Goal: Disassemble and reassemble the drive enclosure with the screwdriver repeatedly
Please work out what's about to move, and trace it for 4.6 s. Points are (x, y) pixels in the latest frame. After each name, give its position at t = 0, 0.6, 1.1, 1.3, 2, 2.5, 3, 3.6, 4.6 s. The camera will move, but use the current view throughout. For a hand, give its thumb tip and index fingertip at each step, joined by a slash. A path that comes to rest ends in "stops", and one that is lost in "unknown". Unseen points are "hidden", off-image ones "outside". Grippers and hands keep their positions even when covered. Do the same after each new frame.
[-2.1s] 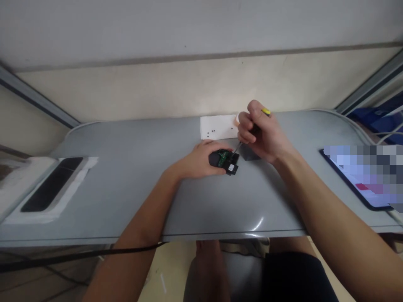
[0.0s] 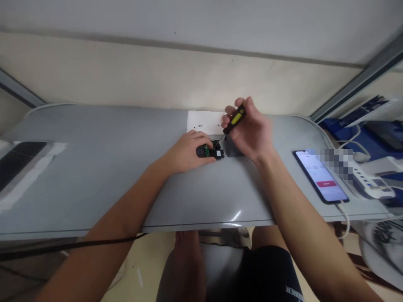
left hand: (216, 160)/(213, 152) (217, 159)/(213, 150) (215, 153)/(214, 145) (215, 153)/(214, 143) (214, 154)/(214, 146) (214, 155)/(214, 147) (214, 154)/(214, 147) (214, 155)/(214, 147) (211, 152)/(212, 147)
right hand: (256, 87)/(236, 107) (265, 82)/(238, 104) (270, 82)/(234, 100) (253, 87)/(240, 107) (253, 89)/(243, 113) (249, 93)/(243, 114) (259, 90)/(240, 105) (255, 89)/(235, 98) (229, 101)/(229, 104)

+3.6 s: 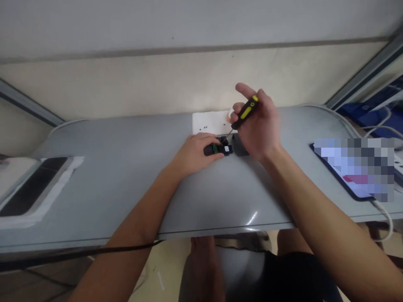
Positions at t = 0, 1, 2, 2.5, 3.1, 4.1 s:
black and yellow screwdriver: (243, 116) (247, 114) (248, 114) (249, 113) (246, 108) (240, 114)
left hand: (223, 155)/(222, 147) (219, 153)/(220, 147) (218, 153)/(220, 147) (212, 148)/(216, 143) (199, 140)/(205, 140) (208, 140)/(210, 138)
right hand: (262, 80)/(240, 93) (234, 97)/(234, 101) (242, 94)/(243, 113) (255, 94)/(250, 111) (259, 76)/(256, 101) (247, 87)/(247, 109)

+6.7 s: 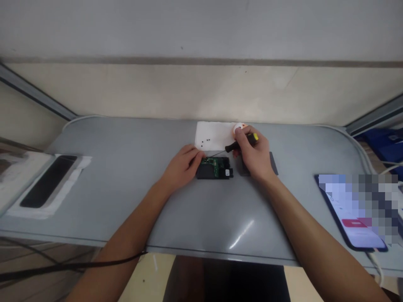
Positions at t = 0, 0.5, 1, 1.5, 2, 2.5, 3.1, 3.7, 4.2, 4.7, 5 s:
black and yellow screwdriver: (234, 147) (229, 144) (215, 146) (215, 144) (219, 149) (223, 142) (223, 144) (218, 144) stops
right hand: (235, 127)/(239, 143) (227, 135)/(233, 134) (211, 139)/(212, 130) (213, 128)/(213, 130) (222, 125)/(221, 131) (226, 118)/(226, 127) (227, 118)/(223, 127) (213, 124)/(214, 137) (235, 119)/(212, 127) (212, 123)/(221, 135) (204, 126)/(222, 135)

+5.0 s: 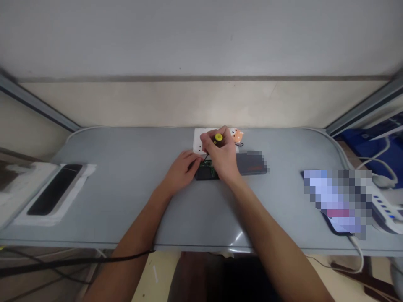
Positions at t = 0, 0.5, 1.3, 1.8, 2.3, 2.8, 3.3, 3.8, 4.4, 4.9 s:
black and yellow screwdriver: (213, 147) (210, 148) (217, 150) (218, 148) (217, 148) (214, 149) (218, 146) (255, 166) (250, 162) (235, 170)
dark gray enclosure cover: (251, 164) (251, 164) (251, 164) (251, 164) (251, 164) (251, 164) (251, 164) (249, 164) (235, 164) (220, 166)
left hand: (201, 159)/(203, 164) (201, 159)/(203, 163) (201, 159)/(204, 163) (201, 160)/(204, 163) (200, 159)/(203, 164) (200, 159)/(204, 163) (200, 160)/(204, 164) (202, 163)/(204, 156) (202, 180)/(202, 156) (206, 183)/(201, 151)
right hand: (201, 131)/(217, 139) (217, 127)/(203, 136) (220, 129)/(220, 141) (226, 126)/(225, 138) (225, 128)/(220, 138) (227, 126)/(218, 137) (222, 127)/(223, 134) (247, 178)/(243, 154) (238, 170)/(234, 165) (226, 177)/(225, 170)

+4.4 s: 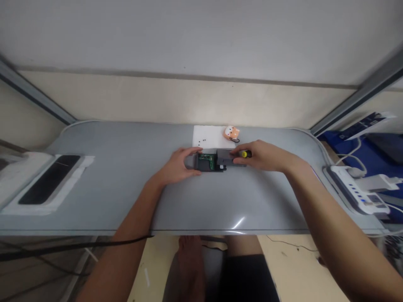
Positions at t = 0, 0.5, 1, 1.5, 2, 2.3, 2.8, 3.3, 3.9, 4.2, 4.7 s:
black and yellow screwdriver: (246, 154) (231, 162) (253, 130) (230, 136) (227, 135) (227, 135) (229, 134) (231, 140) (226, 141) stops
enclosure base with green circuit board: (209, 163) (202, 161) (214, 164) (216, 163) (210, 163) (210, 164) (207, 159) (213, 158) stops
dark gray enclosure cover: (232, 158) (217, 160) (213, 160) (214, 158) (209, 159) (210, 160) (208, 155) (213, 152) stops
left hand: (201, 173)/(201, 151) (205, 175)/(200, 146) (204, 174)/(201, 151) (204, 172)/(202, 153) (201, 171)/(198, 154) (199, 172)/(200, 154) (196, 158)/(197, 152) (192, 143)/(198, 147) (200, 157)/(200, 143) stops
right hand: (234, 162)/(231, 158) (223, 169)/(222, 163) (253, 115)/(248, 124) (238, 124)/(233, 136) (235, 124)/(231, 136) (234, 124)/(231, 136) (237, 124)/(232, 134) (243, 122)/(236, 136) (245, 121)/(231, 139) stops

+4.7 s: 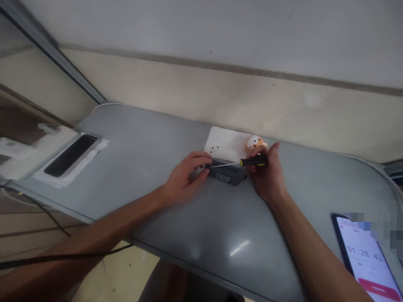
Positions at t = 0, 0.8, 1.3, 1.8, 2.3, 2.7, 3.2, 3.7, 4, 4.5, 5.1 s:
black and yellow screwdriver: (244, 162) (246, 162) (243, 154) (245, 152) (258, 156) (259, 166) (258, 166) (249, 152) (239, 153) (255, 151) (255, 150)
enclosure base with green circuit board: (225, 175) (226, 176) (223, 170) (213, 173) (214, 173) (215, 174) (215, 172) (217, 173) (214, 173) (231, 181) (228, 182)
dark gray enclosure cover: (227, 169) (227, 169) (223, 164) (215, 167) (215, 167) (216, 169) (217, 167) (219, 168) (215, 168) (234, 172) (227, 192)
left hand: (206, 171)/(212, 163) (206, 172)/(211, 169) (206, 171)/(209, 171) (197, 162)/(199, 165) (197, 167)/(203, 161) (214, 176)/(222, 175) (213, 180)/(223, 181) (209, 178)/(227, 178) (200, 174)/(214, 169) (216, 174)/(228, 165) (218, 173)/(225, 168)
right hand: (280, 139)/(254, 159) (279, 139)/(256, 158) (261, 143)/(246, 153) (258, 142)/(246, 152) (276, 146)/(271, 154) (273, 149)/(271, 161) (273, 148)/(272, 160) (271, 140)/(255, 151) (248, 144)/(241, 153) (277, 143)/(266, 150) (276, 145)/(267, 151)

